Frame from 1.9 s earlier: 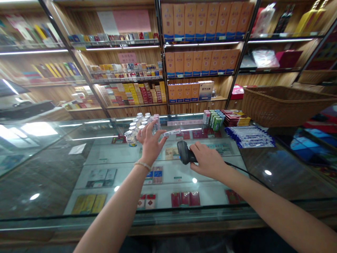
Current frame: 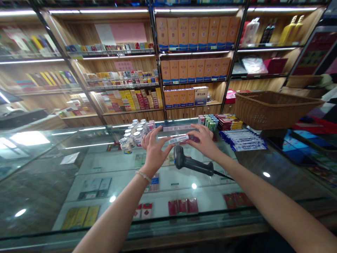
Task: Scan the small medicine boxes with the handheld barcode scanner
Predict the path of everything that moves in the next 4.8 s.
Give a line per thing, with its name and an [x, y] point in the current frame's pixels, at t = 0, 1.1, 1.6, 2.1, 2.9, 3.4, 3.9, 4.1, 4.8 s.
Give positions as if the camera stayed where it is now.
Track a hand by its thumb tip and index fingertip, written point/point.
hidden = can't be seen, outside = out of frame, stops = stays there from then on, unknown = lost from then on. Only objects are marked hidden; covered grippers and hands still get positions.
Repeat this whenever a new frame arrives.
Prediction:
small pink and white medicine box: [179, 139] [183, 140] [200, 124] [207, 122] [209, 122] [206, 120] [207, 122] [207, 123] [206, 132]
left hand: [172, 144]/[171, 140] [183, 148]/[180, 147] [180, 145]/[179, 137] [189, 136]/[188, 129] [210, 129]/[204, 126] [202, 126]/[202, 124] [203, 129]/[204, 129] [203, 129]/[204, 128] [202, 129]/[202, 123]
right hand: [186, 140]/[186, 137] [188, 135]/[187, 132] [205, 118]/[204, 117] [211, 115]/[211, 115] [210, 114]/[213, 117] [214, 112]/[212, 109] [210, 117]/[209, 116] [209, 119]/[209, 118] [207, 129]/[207, 126]

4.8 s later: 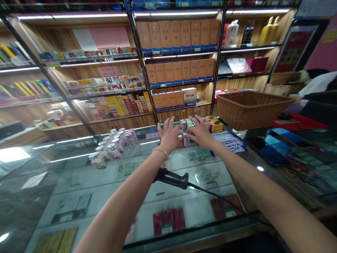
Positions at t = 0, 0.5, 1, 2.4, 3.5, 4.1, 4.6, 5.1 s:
small pink and white medicine box: [186, 139] [186, 139] [187, 139] [184, 130] stops
left hand: [181, 137]/[181, 131] [184, 137]/[185, 130] [185, 136]/[184, 134] [183, 127]/[185, 123] [183, 127]/[185, 120] [180, 128]/[180, 115] [169, 128]/[166, 114] [155, 134]/[150, 121]
right hand: [187, 136]/[187, 133] [192, 133]/[190, 122] [196, 131]/[197, 116] [187, 141]/[186, 135] [187, 140]/[186, 134] [188, 140]/[187, 129] [185, 138]/[184, 126] [176, 139]/[175, 127]

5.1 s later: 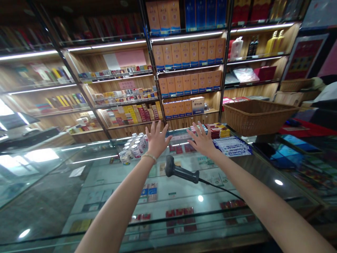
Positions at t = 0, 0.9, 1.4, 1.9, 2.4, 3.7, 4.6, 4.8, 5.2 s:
small pink and white medicine box: [149, 141] [149, 141] [149, 141] [149, 141] [149, 141] [149, 141] [152, 146] [154, 147] [152, 143]
left hand: [171, 136]/[167, 126] [159, 154]/[156, 143] [155, 155]/[153, 146] [147, 155]/[144, 145] [148, 157]/[144, 145] [148, 159]/[143, 148] [149, 159]/[144, 147] [150, 159]/[145, 147] [151, 156]/[146, 147]
right hand: [188, 140]/[187, 130] [183, 151]/[183, 140] [182, 151]/[182, 141] [168, 146]/[168, 138] [155, 142]/[154, 135] [148, 142]/[145, 142] [152, 144]/[150, 144] [154, 146]/[152, 145] [154, 143]/[156, 140]

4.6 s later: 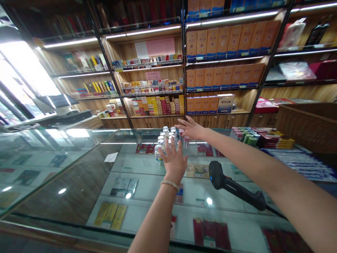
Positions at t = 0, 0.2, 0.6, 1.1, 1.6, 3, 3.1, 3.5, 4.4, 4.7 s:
black handheld barcode scanner: [232, 186] [232, 186] [232, 186] [232, 186] [232, 186] [224, 177] [224, 177] [226, 171] [234, 177] [233, 176]
small pink and white medicine box: [185, 141] [187, 142] [189, 138] [203, 144] [209, 148] [209, 149] [208, 149] [206, 148] stops
left hand: [185, 156]/[180, 141] [186, 155]/[181, 141] [188, 153]/[184, 141] [196, 150]/[192, 144] [200, 151]/[198, 148] [198, 152]/[196, 149] [198, 152]/[196, 149] [196, 151]/[194, 148] [195, 151]/[192, 147] [194, 150]/[192, 147]
right hand: [187, 138]/[184, 138] [189, 141]/[186, 140] [192, 137]/[193, 134] [208, 141]/[207, 141] [212, 145]/[210, 145] [218, 186]/[222, 171] [219, 186]/[222, 173] [227, 182]/[224, 169] [226, 190]/[220, 179] [226, 189]/[222, 182]

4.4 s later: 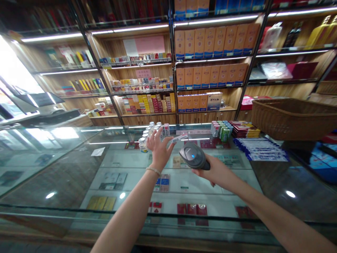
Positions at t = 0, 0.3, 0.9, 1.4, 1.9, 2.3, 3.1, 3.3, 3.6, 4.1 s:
black handheld barcode scanner: [197, 160] [198, 159] [197, 157] [192, 163] [192, 166] [192, 166] [201, 171] stops
small pink and white medicine box: [180, 138] [180, 138] [180, 138] [180, 138] [180, 138] [180, 137] [186, 142] [188, 140] [192, 137] [192, 143]
left hand: [174, 143]/[172, 139] [173, 142]/[171, 139] [174, 143]/[172, 140] [174, 142]/[172, 140] [175, 142]/[173, 140] [175, 142]/[173, 139] [180, 144]/[179, 141] [182, 144]/[180, 141] [188, 146]/[184, 137] [188, 146]/[189, 143]
right hand: [193, 171]/[191, 164] [193, 171]/[192, 166] [195, 168]/[197, 153] [197, 170]/[195, 162] [196, 173]/[194, 164] [192, 176]/[194, 162] [192, 140]/[193, 138] [193, 138]/[194, 137] [195, 134]/[196, 131] [192, 141]/[189, 135]

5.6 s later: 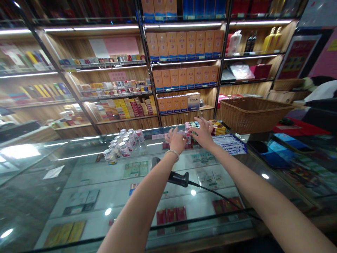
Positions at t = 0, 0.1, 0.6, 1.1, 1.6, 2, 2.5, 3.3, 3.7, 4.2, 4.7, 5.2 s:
left hand: [187, 139]/[186, 140] [187, 140]/[187, 141] [187, 140]/[187, 140] [186, 136]/[187, 137] [186, 135]/[187, 136] [186, 136]/[186, 135] [187, 138]/[180, 127] [152, 147]/[149, 137] [146, 152]/[146, 143] [141, 151]/[137, 141] [137, 151]/[131, 142] [137, 151]/[130, 142]
right hand: [190, 133]/[189, 132] [191, 134]/[189, 134] [192, 135]/[189, 132] [189, 137]/[189, 129] [188, 137]/[189, 129] [188, 137]/[189, 129] [188, 138]/[189, 127] [184, 143]/[183, 132] [184, 145]/[182, 135] [166, 143]/[163, 133] [148, 140]/[145, 131] [141, 140]/[138, 132]

